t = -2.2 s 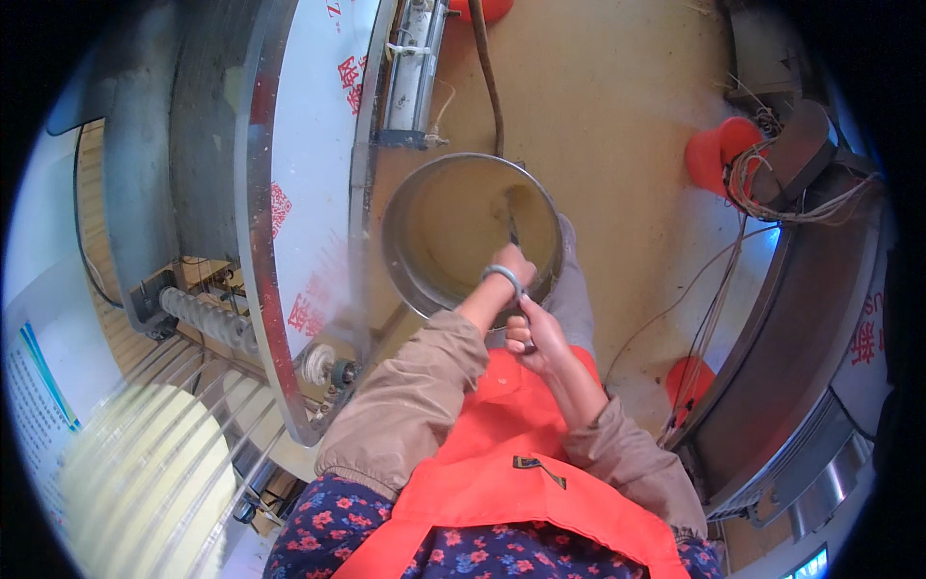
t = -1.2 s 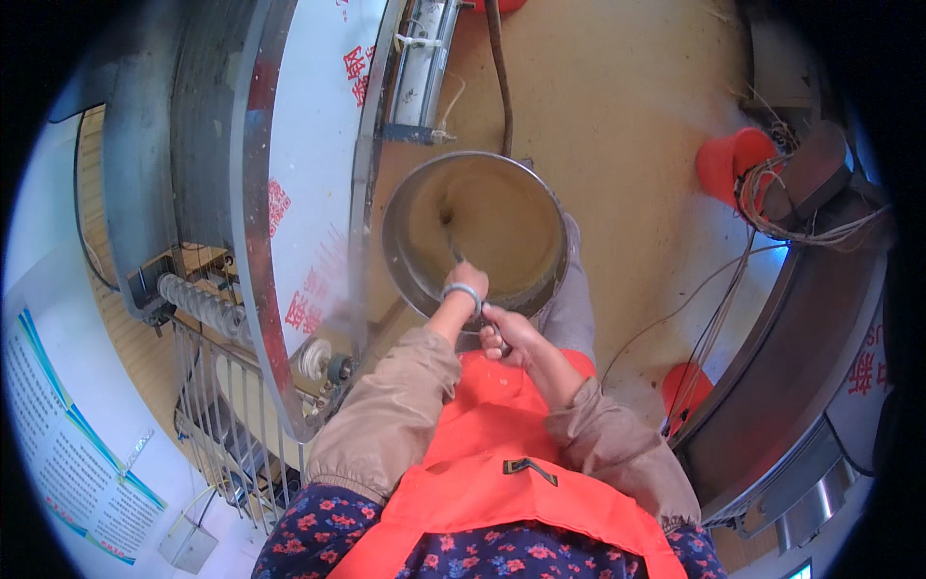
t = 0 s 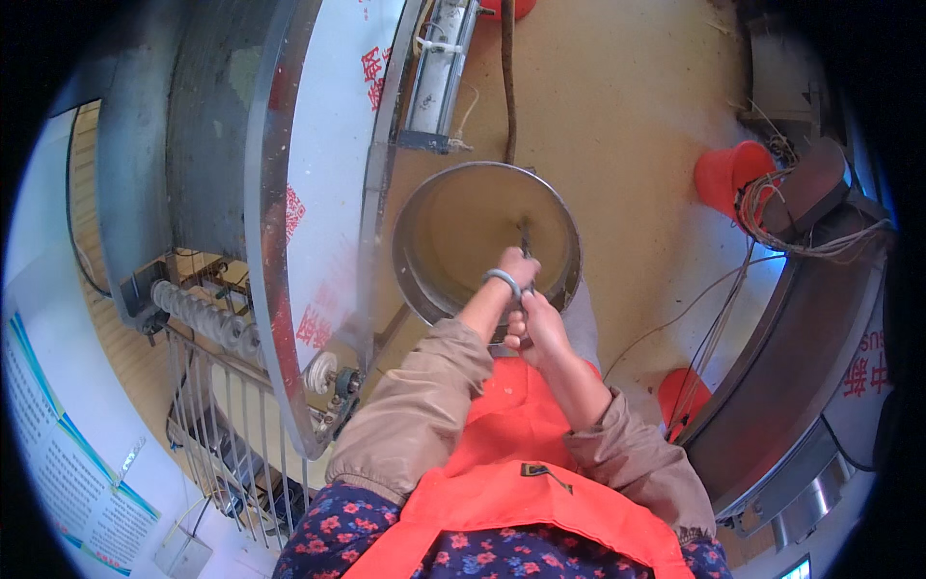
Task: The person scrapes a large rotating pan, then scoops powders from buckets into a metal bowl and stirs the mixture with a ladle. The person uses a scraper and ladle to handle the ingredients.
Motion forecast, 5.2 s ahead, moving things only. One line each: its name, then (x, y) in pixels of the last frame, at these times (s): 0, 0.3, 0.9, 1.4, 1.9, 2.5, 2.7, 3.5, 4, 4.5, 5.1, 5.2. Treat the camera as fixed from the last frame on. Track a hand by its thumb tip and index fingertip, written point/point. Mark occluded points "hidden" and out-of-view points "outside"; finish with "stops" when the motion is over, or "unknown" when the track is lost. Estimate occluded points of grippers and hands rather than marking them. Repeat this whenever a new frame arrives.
long-handled metal ladle: (525, 246) (468, 264) (465, 262) (522, 239) (514, 287) (476, 282) (531, 275) (524, 247) (501, 286) (459, 260) (481, 234) (463, 261)
left hand: (533, 265)/(527, 267) (485, 281)/(479, 283) (483, 279)/(478, 279) (531, 259)/(522, 259) (527, 307)/(519, 307) (493, 306)/(488, 308) (544, 300)/(533, 300) (531, 264)/(525, 267) (520, 304)/(511, 306) (475, 278)/(468, 275) (493, 250)/(487, 249) (481, 277)/(477, 278)
right hand: (527, 294)/(521, 299) (498, 311)/(495, 315) (491, 310)/(487, 312) (524, 287)/(518, 287) (535, 330)/(532, 334) (507, 332)/(502, 336) (548, 321)/(543, 322) (532, 297)/(526, 290) (534, 331)/(525, 326) (485, 313)/(485, 301) (499, 289)/(492, 285) (496, 312)/(489, 311)

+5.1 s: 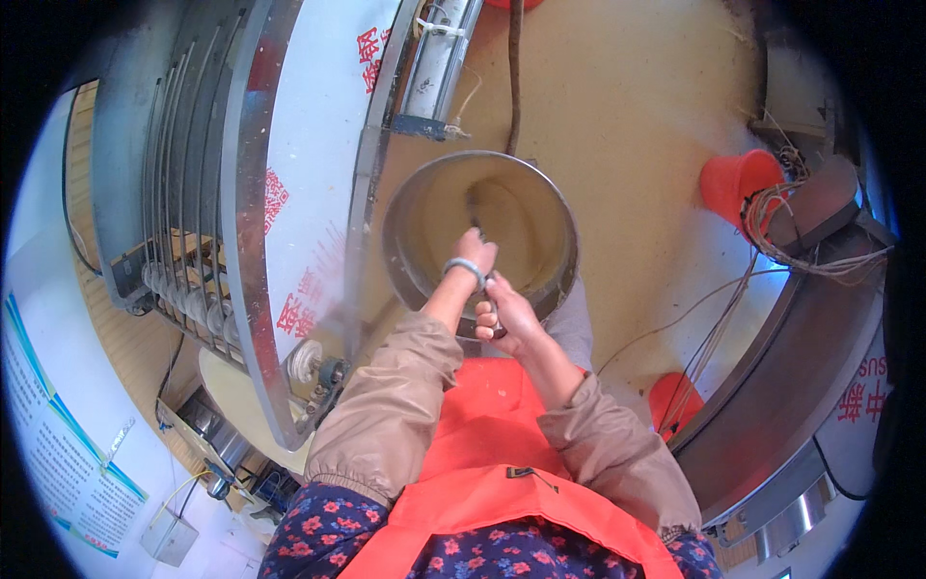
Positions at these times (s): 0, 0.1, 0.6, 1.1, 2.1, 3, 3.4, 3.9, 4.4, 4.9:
long-handled metal ladle: (476, 226) (455, 253) (505, 226) (525, 259) (457, 246) (493, 271) (466, 239) (535, 256) (472, 280) (467, 223)
left hand: (488, 243)/(482, 241) (475, 270)/(470, 271) (512, 243)/(509, 244) (535, 276)/(529, 274) (478, 257)/(472, 254) (511, 286)/(505, 280) (480, 254)/(475, 249) (544, 276)/(538, 273) (493, 303)/(485, 299) (486, 239)/(479, 238)
right hand: (491, 284)/(484, 279) (487, 308)/(480, 307) (510, 279)/(504, 275) (536, 311)/(531, 307) (484, 297)/(476, 292) (522, 316)/(517, 314) (485, 298)/(478, 288) (540, 304)/(534, 307) (499, 331)/(496, 338) (489, 282)/(481, 279)

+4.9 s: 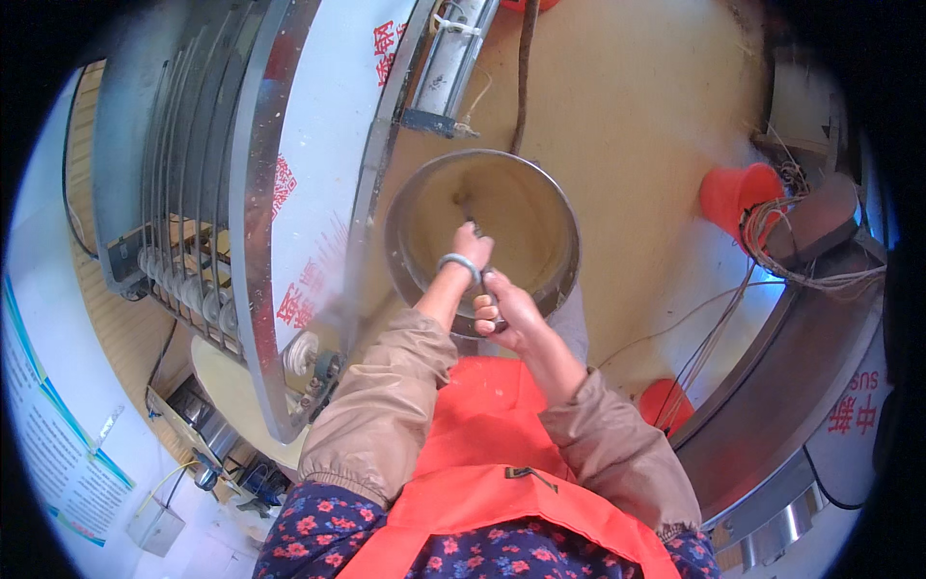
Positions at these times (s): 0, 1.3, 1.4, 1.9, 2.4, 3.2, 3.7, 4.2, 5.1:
long-handled metal ladle: (470, 221) (519, 224) (486, 222) (530, 247) (487, 279) (522, 273) (454, 263) (496, 218) (457, 257)
left hand: (488, 239)/(480, 237) (528, 243)/(525, 245) (496, 235)/(492, 237) (540, 268)/(535, 264) (507, 298)/(497, 294) (539, 295)/(529, 289) (474, 282)/(467, 282) (507, 233)/(501, 234) (477, 275)/(468, 271)
right hand: (490, 281)/(482, 277) (524, 277)/(521, 274) (496, 275)/(490, 268) (535, 304)/(532, 296) (514, 325)/(508, 319) (544, 322)/(540, 326) (479, 317)/(474, 316) (500, 269)/(495, 265) (486, 312)/(481, 313)

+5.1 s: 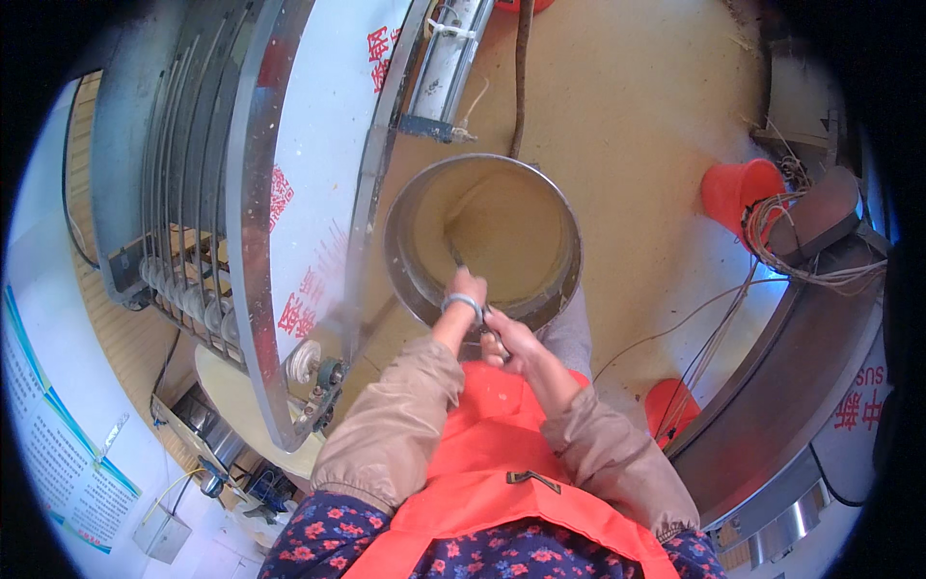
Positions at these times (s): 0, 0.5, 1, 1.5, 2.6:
long-handled metal ladle: (459, 262) (486, 230) (528, 255) (473, 286) (464, 309)
left hand: (479, 280)/(470, 275) (500, 246)/(497, 245) (543, 277)/(537, 274) (494, 304)/(485, 301) (487, 333)/(476, 320)
right hand: (488, 317)/(484, 318) (501, 287)/(493, 279) (543, 314)/(539, 315) (502, 338)/(497, 343) (504, 385)/(503, 364)

